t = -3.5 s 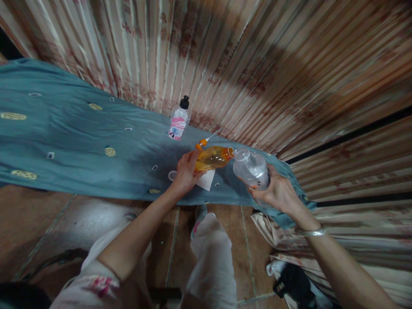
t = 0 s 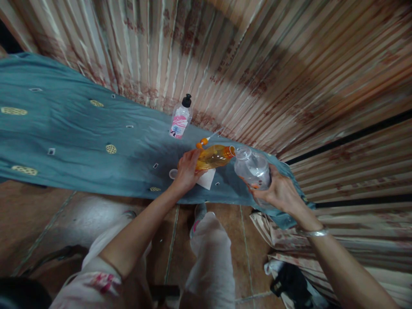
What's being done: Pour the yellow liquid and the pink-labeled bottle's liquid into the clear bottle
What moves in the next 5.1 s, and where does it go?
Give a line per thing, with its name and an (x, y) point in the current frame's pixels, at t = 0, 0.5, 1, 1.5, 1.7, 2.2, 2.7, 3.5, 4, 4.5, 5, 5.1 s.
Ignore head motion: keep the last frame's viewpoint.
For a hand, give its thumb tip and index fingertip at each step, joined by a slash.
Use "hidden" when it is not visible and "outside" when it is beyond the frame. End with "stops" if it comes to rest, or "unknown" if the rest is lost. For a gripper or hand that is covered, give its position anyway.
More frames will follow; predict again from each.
large clear plastic bottle: (253, 170) (253, 170) (253, 170) (254, 170) (254, 170) (254, 170) (254, 170) (244, 173) (240, 166) (242, 171) stops
right hand: (251, 187)/(261, 167) (251, 187)/(261, 165) (251, 187)/(261, 166) (251, 187)/(261, 165) (252, 187)/(262, 165) (251, 186)/(262, 165) (250, 187)/(262, 165) (232, 180)/(244, 174) (228, 169)/(241, 168) (228, 174)/(242, 171) (223, 176)/(237, 176) (223, 175)/(236, 175)

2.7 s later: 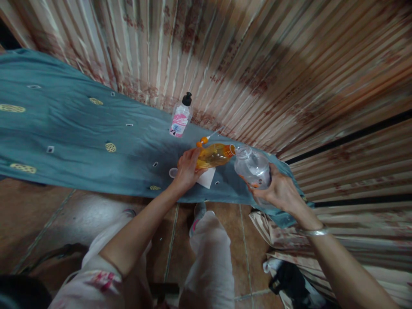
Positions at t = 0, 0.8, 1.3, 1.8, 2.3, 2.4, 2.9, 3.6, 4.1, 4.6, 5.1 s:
large clear plastic bottle: (254, 169) (244, 172) (240, 165) (242, 170) (241, 170) (240, 171) (242, 169) (249, 170) (250, 173) stops
right hand: (250, 187)/(261, 165) (232, 179)/(244, 173) (228, 168)/(241, 167) (227, 173)/(242, 170) (223, 175)/(236, 175) (223, 174)/(236, 174) (226, 179)/(238, 177) (235, 182)/(255, 176) (240, 186)/(258, 179) (237, 186)/(255, 179) (240, 187)/(259, 179)

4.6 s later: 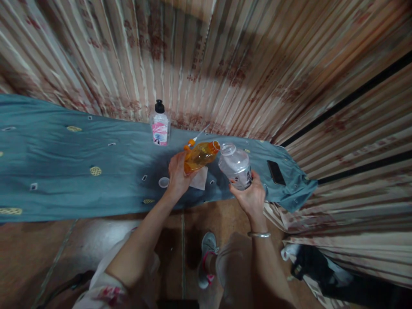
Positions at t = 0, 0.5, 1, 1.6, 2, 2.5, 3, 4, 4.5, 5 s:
large clear plastic bottle: (236, 167) (238, 167) (242, 169) (244, 170) (245, 170) (247, 168) stops
right hand: (230, 182)/(248, 170) (233, 183)/(251, 170) (235, 184)/(253, 171) (237, 186)/(254, 173) (240, 185)/(257, 171) (243, 185)/(258, 170) (243, 183)/(260, 167) (247, 185)/(262, 168) stops

